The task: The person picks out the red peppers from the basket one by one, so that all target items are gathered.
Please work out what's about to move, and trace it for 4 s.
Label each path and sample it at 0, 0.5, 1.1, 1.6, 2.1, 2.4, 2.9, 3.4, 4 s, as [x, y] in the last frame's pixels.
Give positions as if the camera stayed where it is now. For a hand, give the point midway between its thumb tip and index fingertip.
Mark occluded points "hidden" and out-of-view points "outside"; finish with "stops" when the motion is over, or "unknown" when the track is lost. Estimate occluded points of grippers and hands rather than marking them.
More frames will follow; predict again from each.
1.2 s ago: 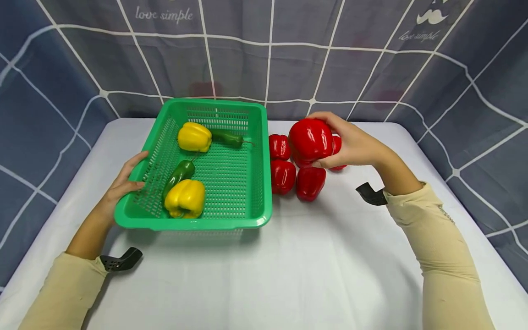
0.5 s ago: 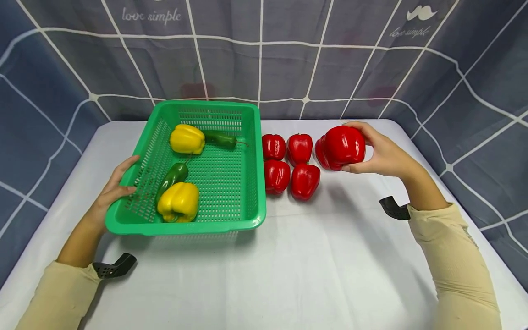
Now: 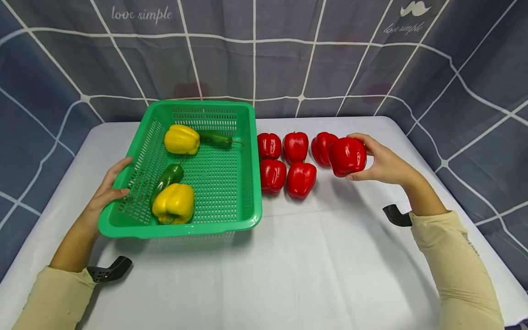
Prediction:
red bell pepper: [347, 156] [344, 167] [340, 173] [337, 177] stops
right hand: [347, 158] [343, 169] [339, 174] [335, 178] [333, 180] [333, 179] [336, 180] [336, 179] [340, 178]

